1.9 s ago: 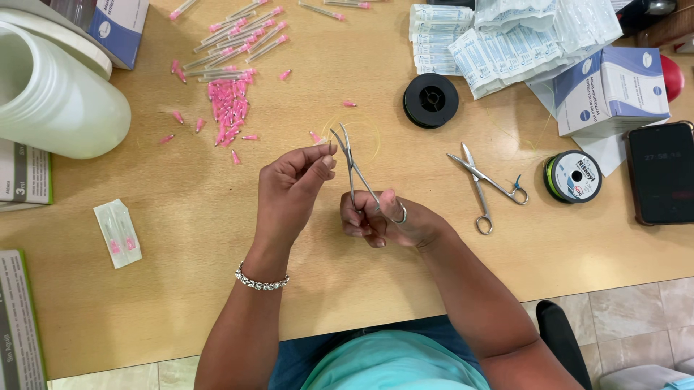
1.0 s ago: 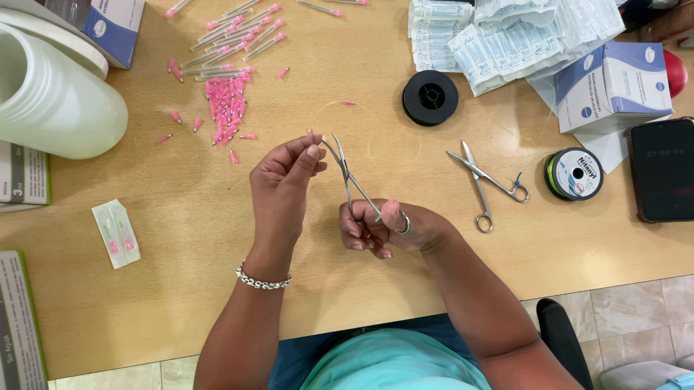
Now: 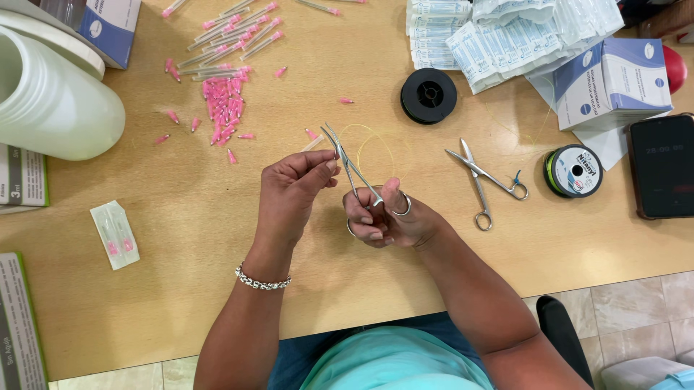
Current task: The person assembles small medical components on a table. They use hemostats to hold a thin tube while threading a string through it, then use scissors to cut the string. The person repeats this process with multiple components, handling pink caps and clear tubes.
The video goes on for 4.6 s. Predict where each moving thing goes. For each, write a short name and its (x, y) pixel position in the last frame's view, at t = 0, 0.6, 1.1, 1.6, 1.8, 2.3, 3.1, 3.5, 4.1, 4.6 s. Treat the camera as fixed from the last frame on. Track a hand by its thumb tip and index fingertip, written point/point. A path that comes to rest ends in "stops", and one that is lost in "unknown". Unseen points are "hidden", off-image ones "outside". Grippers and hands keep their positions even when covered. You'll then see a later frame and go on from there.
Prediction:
yellow thread with needle: (370, 145) (371, 145) (373, 145) (372, 144) (375, 147) (358, 130) (350, 126) (352, 126) (342, 133) (344, 130)
left hand: (335, 165)/(335, 153) (334, 168)/(335, 153) (334, 168)/(336, 153) (337, 165)/(338, 155) (338, 165)/(338, 157) (339, 167)/(340, 157) (334, 167)/(334, 153) (333, 165)/(333, 151) (324, 161)/(322, 146) (325, 163)/(325, 148)
right hand: (396, 174)/(368, 219) (393, 174)/(374, 220) (391, 174)/(379, 219) (408, 170)/(367, 220) (405, 173)/(364, 224) (399, 175)/(363, 223) (383, 180)/(370, 223) (393, 179)/(362, 221) (363, 235)/(383, 222) (361, 233)/(376, 223)

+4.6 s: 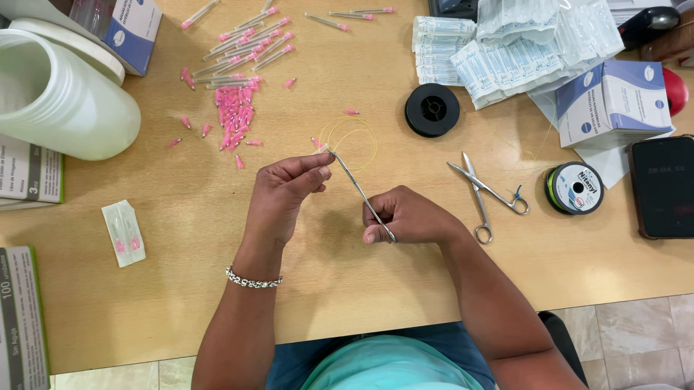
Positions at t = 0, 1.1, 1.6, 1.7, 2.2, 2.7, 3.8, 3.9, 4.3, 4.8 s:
steel hemostat forceps: (362, 195) (363, 200) (362, 200) (362, 202) (364, 202) (376, 213) (367, 242) stops
yellow thread with needle: (348, 141) (350, 140) (351, 141) (351, 140) (350, 145) (350, 152) (345, 174) (346, 173) (346, 171) (331, 175)
left hand: (328, 172)/(329, 157) (330, 177)/(330, 162) (330, 178)/(331, 164) (329, 179)/(330, 164) (328, 181)/(331, 164) (327, 175)/(331, 157) (347, 180)/(350, 175) (347, 180)/(351, 175) (349, 181)/(353, 180) (330, 167)/(328, 143)
right hand: (361, 241)/(376, 232) (358, 251)/(372, 240) (355, 242)/(375, 235) (353, 245)/(373, 238) (356, 248)/(375, 239) (368, 265)/(380, 220) (348, 163)/(354, 168) (350, 163)/(358, 169) (354, 158)/(354, 164) (344, 181)/(345, 185)

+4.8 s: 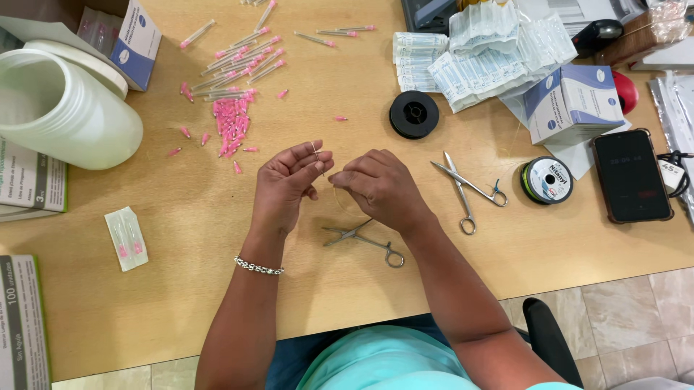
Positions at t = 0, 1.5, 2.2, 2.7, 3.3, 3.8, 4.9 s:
yellow thread with needle: (325, 173) (350, 187) (354, 186) (335, 159) (345, 180) (339, 170) (340, 157)
left hand: (324, 167)/(321, 145) (346, 200)/(351, 174) (352, 204)/(357, 176) (335, 177)/(335, 151) (348, 200)/(351, 178) (346, 185)/(345, 165) (340, 171)/(341, 161)
right hand: (338, 178)/(339, 181) (358, 166)/(353, 170) (363, 159)/(358, 162) (351, 176)/(349, 176) (358, 164)/(356, 169) (358, 162)/(355, 164) (355, 174)/(354, 175)

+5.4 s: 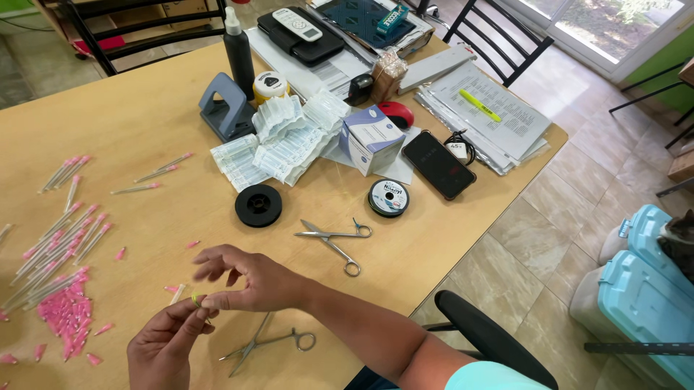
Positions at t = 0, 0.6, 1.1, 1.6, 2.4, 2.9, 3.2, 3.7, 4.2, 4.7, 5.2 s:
yellow thread with needle: (197, 300) (213, 317) (217, 317) (209, 298) (203, 312) (207, 308) (205, 313) (232, 305) (231, 302) (230, 290) (229, 290)
clear plastic needle sheath: (177, 295) (177, 295) (177, 295) (177, 295) (177, 295) (177, 295) (177, 295) (177, 295) (183, 303) (215, 295) (233, 292)
left hand: (204, 309)/(204, 298) (214, 324)/(194, 303) (221, 320)/(207, 300) (216, 303)/(208, 292) (221, 305)/(224, 307) (209, 314)/(212, 308) (211, 315)/(209, 309) (237, 307)/(237, 305) (194, 305)/(181, 305) (192, 313)/(191, 310) (208, 307)/(210, 306)
right hand: (208, 304)/(197, 267) (218, 319)/(195, 307) (225, 306)/(217, 316) (210, 292)/(208, 294) (217, 319)/(186, 304) (211, 315)/(199, 310) (206, 315)/(203, 315) (233, 302)/(233, 304) (234, 295)/(234, 297) (235, 282)/(236, 285) (235, 280)/(236, 284)

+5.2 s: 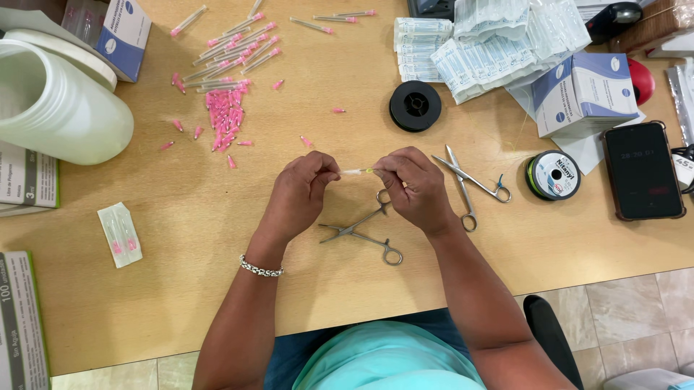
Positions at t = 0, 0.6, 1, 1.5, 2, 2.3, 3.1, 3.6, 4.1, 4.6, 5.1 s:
yellow thread with needle: (368, 170) (368, 171) (363, 172) (369, 175) (365, 174) (363, 182) (365, 193) (364, 192) (361, 190) (365, 181) (366, 184)
clear plastic needle sheath: (349, 172) (354, 173) (354, 174) (357, 176) (357, 177) (357, 185) hidden hidden hidden (358, 186) (359, 188)
left hand: (333, 173)/(336, 173) (342, 179)/(351, 175) (344, 176)/(354, 172) (346, 177)/(354, 179) (353, 174)/(361, 169) (355, 187)/(358, 187) (359, 199)/(359, 199) (360, 198)/(358, 198) (362, 193)/(362, 193) (352, 184)/(360, 184) (353, 186)/(361, 188)
right hand: (377, 164)/(376, 168) (374, 166)/(372, 169) (369, 168)/(368, 170) (360, 186)/(364, 154) (369, 177)/(368, 160) (363, 190)/(362, 170) (369, 199)/(367, 188) (366, 197)/(367, 191) (362, 193)/(365, 188) (371, 183)/(373, 177) (372, 184)/(373, 178)

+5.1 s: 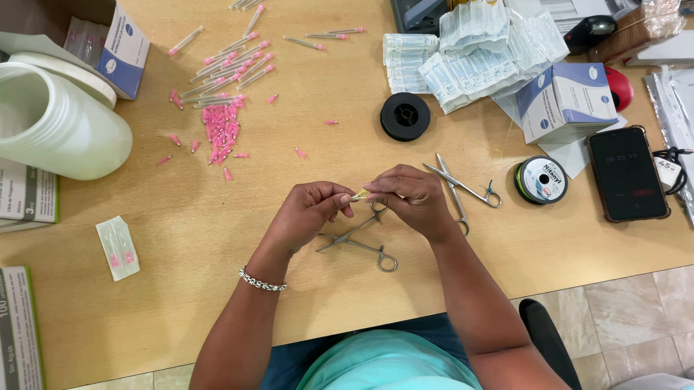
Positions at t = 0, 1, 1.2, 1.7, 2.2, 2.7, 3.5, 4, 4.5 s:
sheathed needle with pink hub: hidden hidden hidden hidden hidden hidden hidden (349, 191) (334, 223)
left hand: (347, 197)/(355, 198) (355, 194)/(361, 192) (355, 194)/(359, 190) (352, 190)/(354, 184) (218, 143)/(221, 137) (44, 83)/(61, 74) (222, 101)/(224, 99) (325, 203)/(342, 188) (331, 235)/(339, 238)
right hand: (366, 195)/(367, 189) (365, 189)/(367, 185) (364, 185)/(365, 183) (357, 185)/(358, 182) (365, 177)/(360, 161) (360, 181)/(353, 166) (361, 180)/(353, 170) (361, 190)/(358, 193) (339, 217)/(358, 228)

